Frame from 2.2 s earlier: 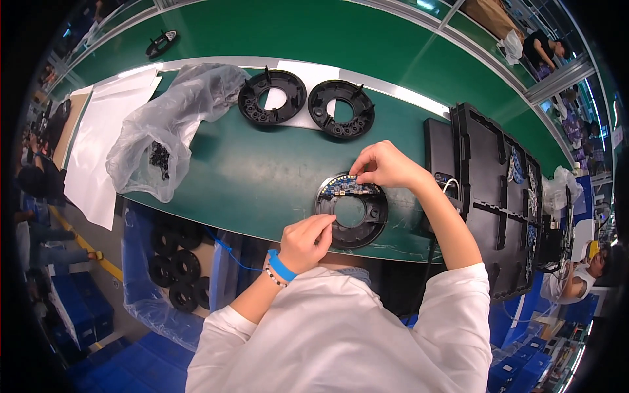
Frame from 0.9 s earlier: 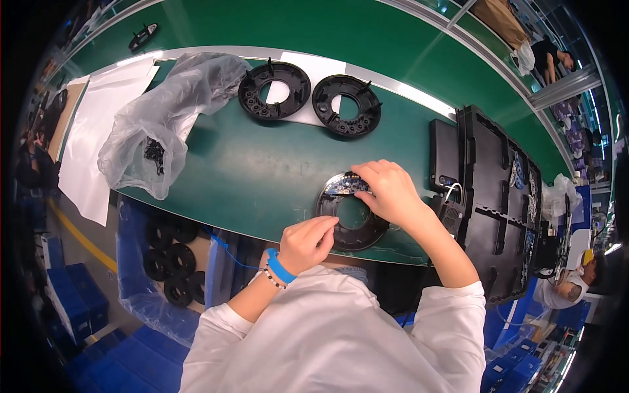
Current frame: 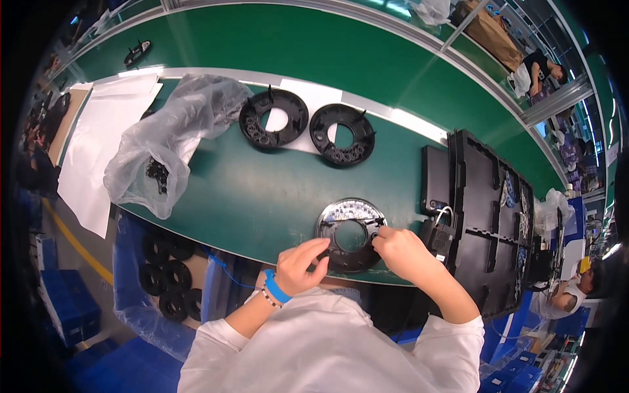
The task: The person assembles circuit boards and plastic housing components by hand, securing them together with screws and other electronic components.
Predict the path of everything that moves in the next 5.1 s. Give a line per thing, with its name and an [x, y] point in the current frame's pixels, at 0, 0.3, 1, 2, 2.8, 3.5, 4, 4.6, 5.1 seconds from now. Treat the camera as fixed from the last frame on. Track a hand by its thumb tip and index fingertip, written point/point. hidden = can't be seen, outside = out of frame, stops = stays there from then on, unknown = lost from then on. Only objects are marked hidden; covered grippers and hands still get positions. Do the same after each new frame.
black ring-shaped plastic housing: [350, 235] [367, 205] [399, 87] [403, 82] stops
black ring-shaped plastic housing: [342, 135] [342, 135] [342, 135] [337, 217] [317, 226] [313, 227] [332, 229] [330, 230] [327, 231]
curved blue circuit board: [352, 211] [366, 181] [407, 79] [412, 75] stops
curved blue circuit board: hidden hidden hidden hidden [528, 285] [517, 255] [523, 250] [383, 197] [346, 211]
left hand: [323, 256]/[325, 244] [316, 258]/[318, 247] [316, 259]/[322, 247] [297, 245]/[265, 210] [302, 240]/[303, 223] [299, 241]/[300, 224] [316, 244]/[319, 226] [301, 240]/[314, 212] [305, 243]/[317, 213]
right hand: [380, 249]/[382, 247] [400, 223]/[402, 219] [409, 101]/[411, 99] [352, 194]/[353, 192] [537, 221]/[539, 218] [508, 261]/[512, 257] [521, 252]/[522, 251] [392, 219]/[392, 211] [361, 223]/[362, 221]

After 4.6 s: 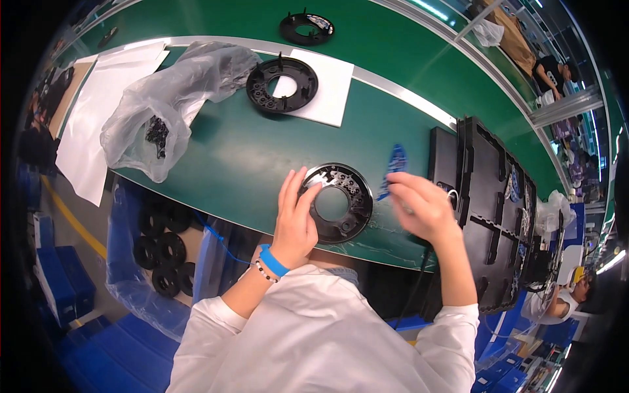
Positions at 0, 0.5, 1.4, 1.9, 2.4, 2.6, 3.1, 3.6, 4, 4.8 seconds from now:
black ring-shaped plastic housing: [334, 203] [327, 202] [328, 202] [329, 202] [332, 200] [334, 198] [335, 199] [333, 200] [337, 196] [401, 64]
curved blue circuit board: [393, 170] [350, 183] [359, 183] [357, 186] [346, 178] [344, 176] [348, 177] [347, 178] [351, 180] [415, 52]
right hand: [399, 196]/[400, 188] [366, 200]/[368, 197] [379, 193]/[376, 156] [370, 191]/[361, 179] [368, 198]/[356, 185] [369, 202]/[355, 187] [378, 198]/[357, 186] [377, 208]/[358, 192] [376, 201]/[369, 191] [421, 87]/[424, 86]

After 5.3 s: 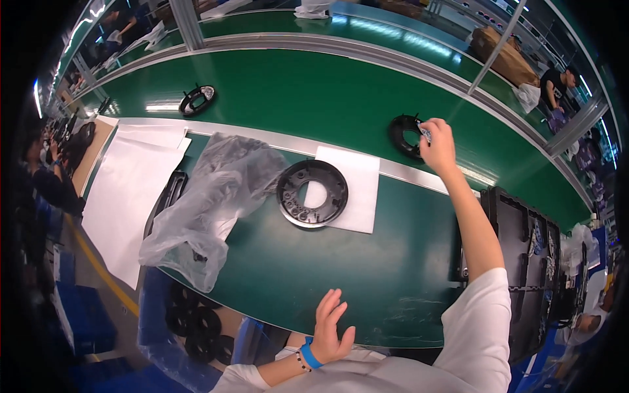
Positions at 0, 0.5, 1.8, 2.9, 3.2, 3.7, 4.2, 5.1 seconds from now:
black ring-shaped plastic housing: [410, 137] [226, 132] stops
black ring-shaped plastic housing: [312, 194] [331, 194] [342, 288] [361, 309] [367, 301] [366, 300] [370, 300] [368, 294]
curved blue circuit board: [425, 132] [240, 128] stops
curved blue circuit board: hidden hidden [535, 230] [418, 278] [379, 278] [381, 274] [398, 276] [414, 260]
left hand: [352, 325]/[344, 302] [362, 320]/[347, 298] [315, 291]/[306, 263] [342, 290]/[342, 264] [358, 275]/[356, 252] [360, 274]/[357, 253] [365, 273]/[363, 252] [364, 268]/[361, 248]
right hand: [420, 138]/[419, 130] [323, 226]/[321, 215] [530, 247]/[533, 236] [424, 305]/[412, 295] [398, 300]/[383, 295] [401, 296]/[387, 292] [400, 281]/[396, 273] [412, 253]/[415, 247]

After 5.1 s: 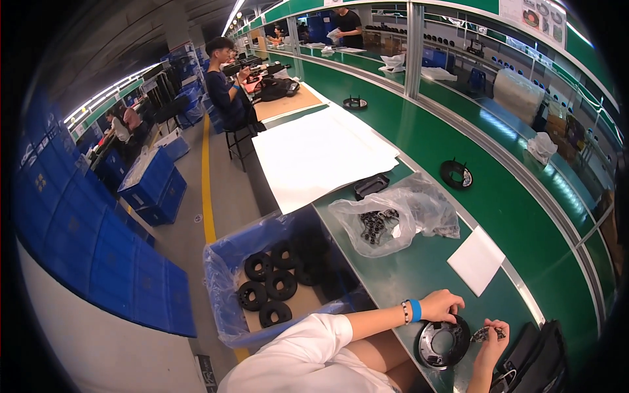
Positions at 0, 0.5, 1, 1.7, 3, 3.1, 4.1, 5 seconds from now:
black ring-shaped plastic housing: [442, 341] [433, 340] [428, 344] [430, 341] [433, 341] [433, 341] [439, 349] [443, 349]
curved blue circuit board: [486, 334] [456, 351] [455, 337] [452, 338] [453, 329] [453, 329] [458, 337] [465, 345]
left hand: [452, 322]/[460, 307] [448, 318]/[456, 303] [445, 321]/[453, 308] [446, 317]/[451, 310] [446, 318]/[457, 315] [446, 319]/[457, 316] [444, 326]/[454, 324] [462, 340]/[470, 339]
right hand: [488, 328]/[493, 324] [471, 352]/[470, 351] [468, 344]/[469, 347] [462, 342]/[463, 349] [455, 342]/[463, 333] [454, 343]/[462, 333] [455, 366]/[468, 355] [428, 363]/[474, 364]

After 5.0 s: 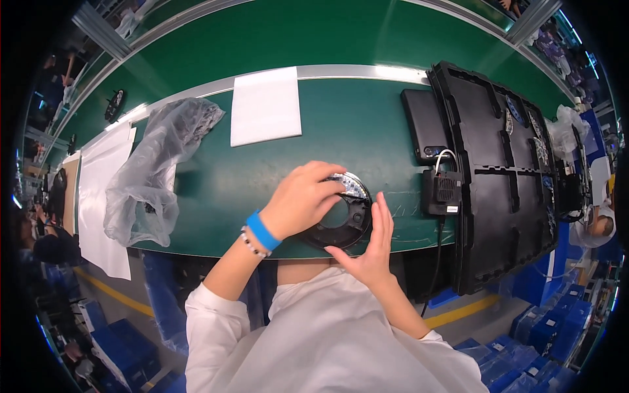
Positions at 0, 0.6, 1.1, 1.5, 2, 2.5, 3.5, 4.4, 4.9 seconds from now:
black ring-shaped plastic housing: [334, 211] [326, 214] [324, 204] [314, 104] [324, 51] [172, 73] stops
curved blue circuit board: [349, 186] [324, 205] [317, 188] [300, 74] [319, 34] [147, 68] stops
clear plastic bag of parts: [157, 167] [157, 167] [157, 167] [157, 167] [157, 167] [157, 167] [179, 164] [176, 164] [176, 169]
left hand: [332, 195]/[338, 186] [319, 213]/[315, 192] [303, 217]/[301, 213] [285, 119]/[281, 115] [315, 49]/[313, 48] [307, 110]/[299, 82] [182, 147]/[172, 131] [191, 137]/[175, 116] [192, 136]/[187, 117]
right hand: [333, 244]/[377, 201] [346, 242]/[388, 199] [349, 242]/[388, 196] [364, 240]/[399, 201] [354, 240]/[368, 220] [367, 227]/[379, 210] [304, 264]/[295, 247] [207, 154]/[202, 126] [201, 126]/[213, 95]

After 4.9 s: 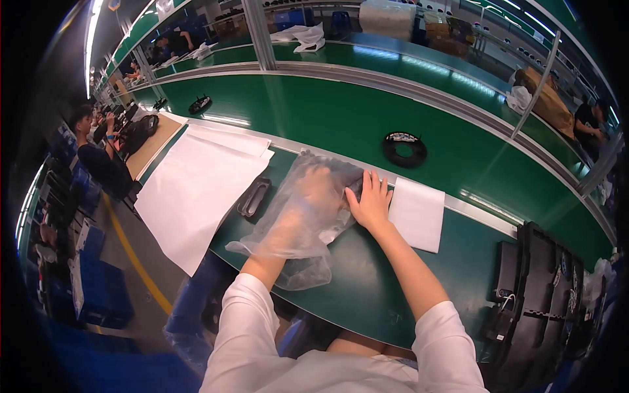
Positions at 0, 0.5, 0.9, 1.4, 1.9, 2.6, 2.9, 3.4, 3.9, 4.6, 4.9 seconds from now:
handful of small black plastic parts: hidden hidden [297, 209] [282, 255] [246, 295] [469, 260] [471, 264] stops
clear plastic bag of parts: [305, 214] [307, 214] [303, 215] [311, 209] [311, 209] [311, 209] [311, 209] [311, 209] [311, 209] [313, 190] [311, 189]
left hand: [336, 196]/[338, 177] [330, 190]/[331, 180] [313, 205]/[315, 189] [289, 251]/[291, 241] [253, 277]/[255, 268] [449, 247]/[457, 242] [445, 245]/[457, 238] [424, 244]/[445, 223] [266, 214]/[259, 202] [293, 209]/[275, 186] [291, 209]/[275, 190]
right hand: [346, 192]/[366, 172] [350, 193]/[364, 175] [351, 189]/[364, 175] [360, 201]/[366, 181] [418, 249]/[414, 232] [418, 309]/[430, 297] [414, 307]/[420, 301] [402, 304]/[413, 299] [406, 312]/[415, 301] stops

